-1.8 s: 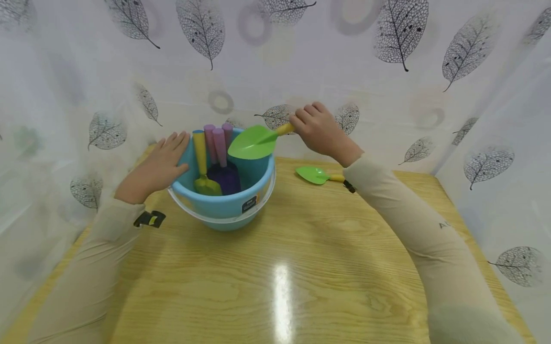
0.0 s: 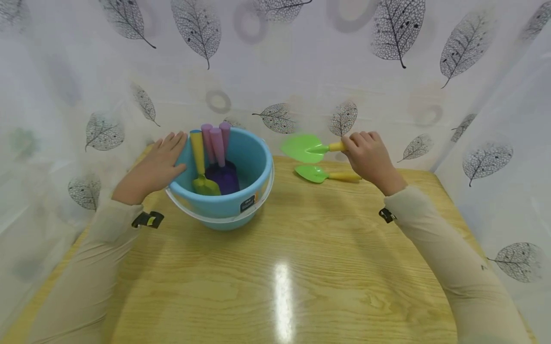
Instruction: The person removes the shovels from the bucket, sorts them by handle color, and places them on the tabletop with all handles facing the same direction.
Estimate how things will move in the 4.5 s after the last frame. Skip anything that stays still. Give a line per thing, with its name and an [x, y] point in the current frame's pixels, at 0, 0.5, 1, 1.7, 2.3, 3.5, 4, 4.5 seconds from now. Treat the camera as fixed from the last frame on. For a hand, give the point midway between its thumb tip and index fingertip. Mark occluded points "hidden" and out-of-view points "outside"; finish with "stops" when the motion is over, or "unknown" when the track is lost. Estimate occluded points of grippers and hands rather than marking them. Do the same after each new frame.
green toy trowel with yellow handle: [317, 148] [323, 167] [327, 178] [328, 187] [327, 189] [324, 191] stops
right hand: [343, 144] [347, 164] [349, 177] [349, 186] [345, 188] stops

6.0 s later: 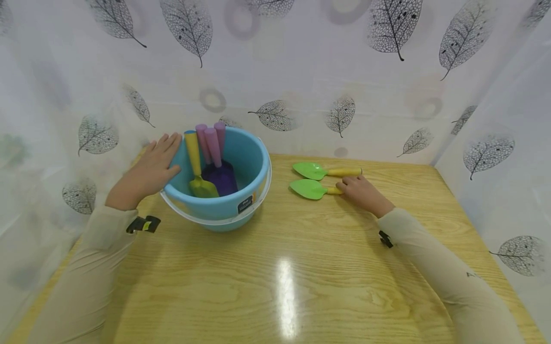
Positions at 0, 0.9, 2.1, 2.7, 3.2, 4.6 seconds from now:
right hand: [340, 193] [342, 193] [339, 187] [341, 170] [328, 153] [233, 137]

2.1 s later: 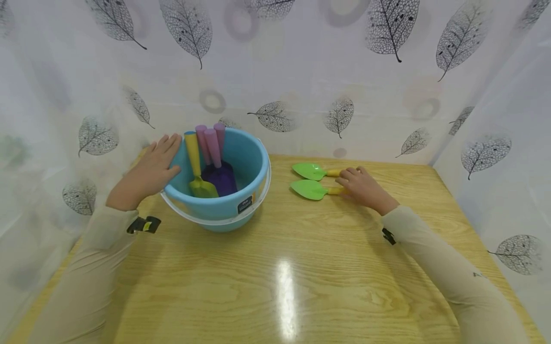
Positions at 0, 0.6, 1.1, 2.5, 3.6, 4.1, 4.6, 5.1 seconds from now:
right hand: [338, 188] [340, 170] [327, 153] [233, 137] [187, 160] [191, 164] [195, 168] [195, 173]

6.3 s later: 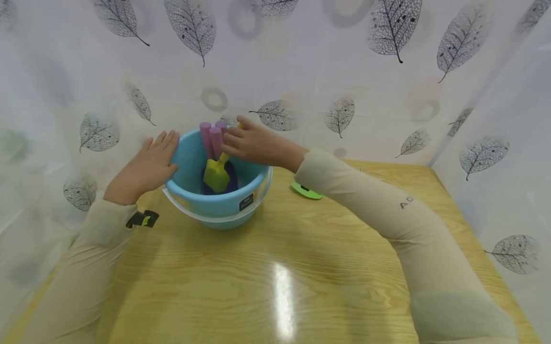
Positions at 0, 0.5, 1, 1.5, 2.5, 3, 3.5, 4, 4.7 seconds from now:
yellow toy shovel with yellow handle: [222, 161] [225, 159] [230, 156] [237, 150] [284, 126] [307, 130] [322, 138] [326, 148] [327, 161]
right hand: [227, 145] [234, 145] [243, 141] [253, 138] [302, 119] [327, 124] [341, 135] [346, 146] [346, 158]

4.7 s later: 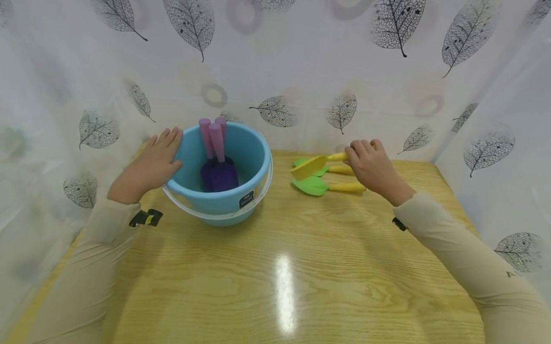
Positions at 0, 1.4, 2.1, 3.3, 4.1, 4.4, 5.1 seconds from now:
yellow toy shovel with yellow handle: [328, 159] [329, 186] [329, 198] [327, 205] stops
right hand: [347, 155] [345, 184] [345, 197] [342, 206] stops

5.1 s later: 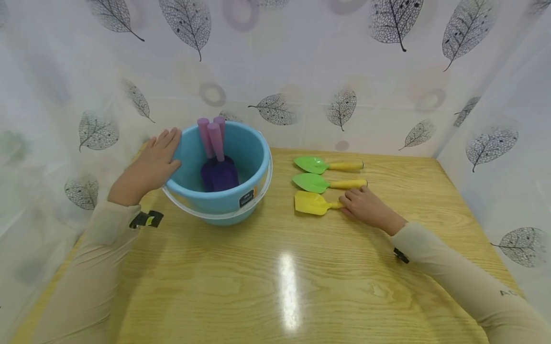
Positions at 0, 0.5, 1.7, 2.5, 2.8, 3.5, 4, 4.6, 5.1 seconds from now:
right hand: [343, 208] [343, 207] [339, 198] [327, 172] [316, 161] [273, 144] [238, 147] [212, 151] [211, 152]

